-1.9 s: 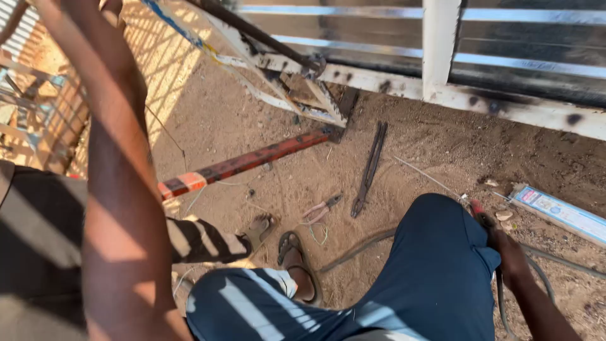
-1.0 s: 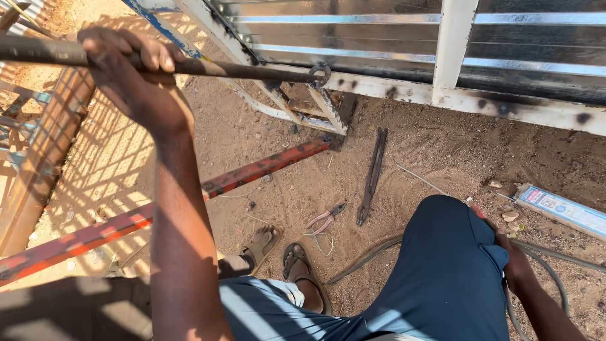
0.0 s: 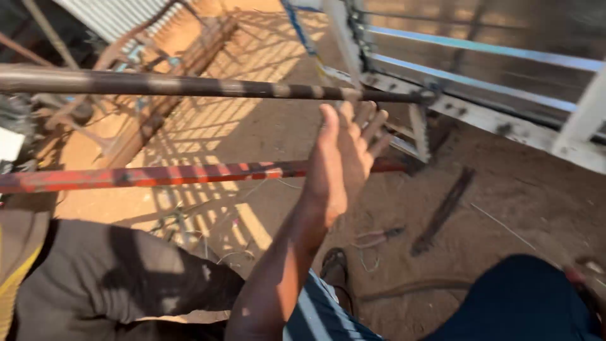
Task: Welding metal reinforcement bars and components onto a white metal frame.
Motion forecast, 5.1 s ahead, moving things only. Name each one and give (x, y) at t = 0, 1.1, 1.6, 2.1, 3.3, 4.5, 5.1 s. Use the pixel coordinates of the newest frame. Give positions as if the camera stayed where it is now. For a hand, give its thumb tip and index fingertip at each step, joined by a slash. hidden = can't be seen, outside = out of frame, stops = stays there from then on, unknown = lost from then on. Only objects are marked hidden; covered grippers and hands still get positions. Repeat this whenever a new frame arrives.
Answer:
red and black welding electrode holder: hidden (570, 305) (586, 261) outside (521, 111) (511, 113) (508, 114)
long dark metal bar with ring end: (218, 88) (218, 88) (218, 88) (236, 158) (249, 154) (248, 153) (241, 155)
left hand: (337, 117)/(369, 101) (358, 267)/(361, 234) (301, 197)/(280, 164) (258, 152)/(268, 146) (265, 153)/(270, 150) (263, 150)/(268, 149) (260, 150)/(266, 149)

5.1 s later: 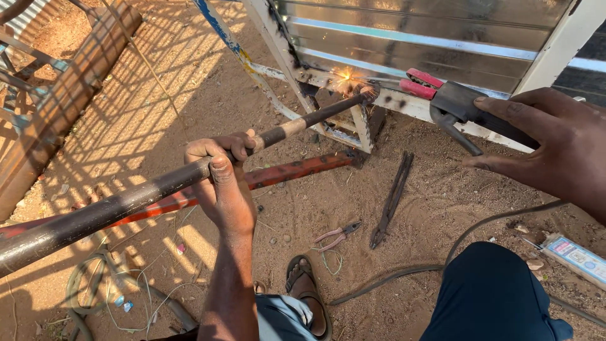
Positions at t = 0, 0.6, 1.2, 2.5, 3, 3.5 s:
red and black welding electrode holder: (461, 102) (461, 105) (454, 109) (453, 109) (448, 109) (577, 139)
left hand: (219, 160)/(223, 157) (218, 161)/(222, 158) (214, 160)/(219, 158) (208, 160)/(214, 157) (209, 163)/(215, 161) (201, 167)/(207, 161)
right hand: (477, 168)/(487, 102) (477, 173)/(484, 106) (477, 178)/(478, 111) (475, 176)/(478, 109) (471, 172)/(476, 105) outside/(598, 171)

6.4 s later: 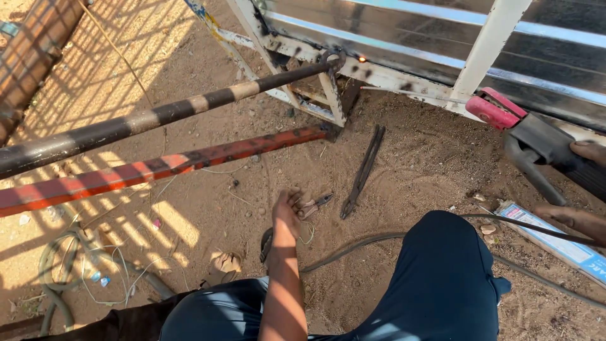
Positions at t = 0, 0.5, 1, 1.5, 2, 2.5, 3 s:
red and black welding electrode holder: hidden (494, 211) (449, 242) (445, 239) (452, 205) (458, 207) (454, 213)
pink-handled pliers: (314, 205) (314, 205) (294, 182) (309, 188) (307, 125) (311, 116) (315, 108)
left hand: (278, 191)/(294, 192) (308, 223)/(301, 219) (303, 224)/(297, 206) (313, 222)/(305, 221) (324, 143)/(327, 121) (322, 127)/(327, 108) (315, 111)/(319, 105)

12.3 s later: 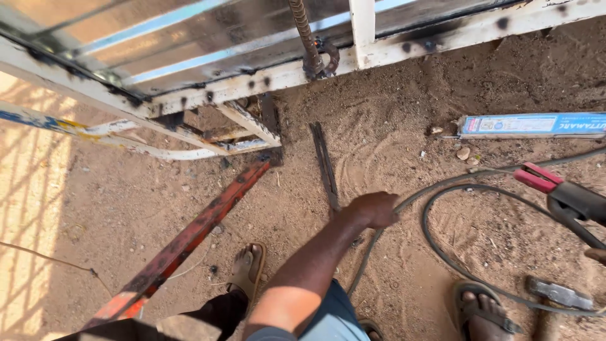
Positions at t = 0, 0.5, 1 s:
left hand: (399, 219)/(395, 199) (327, 120)/(343, 122) (237, 61)/(293, 55)

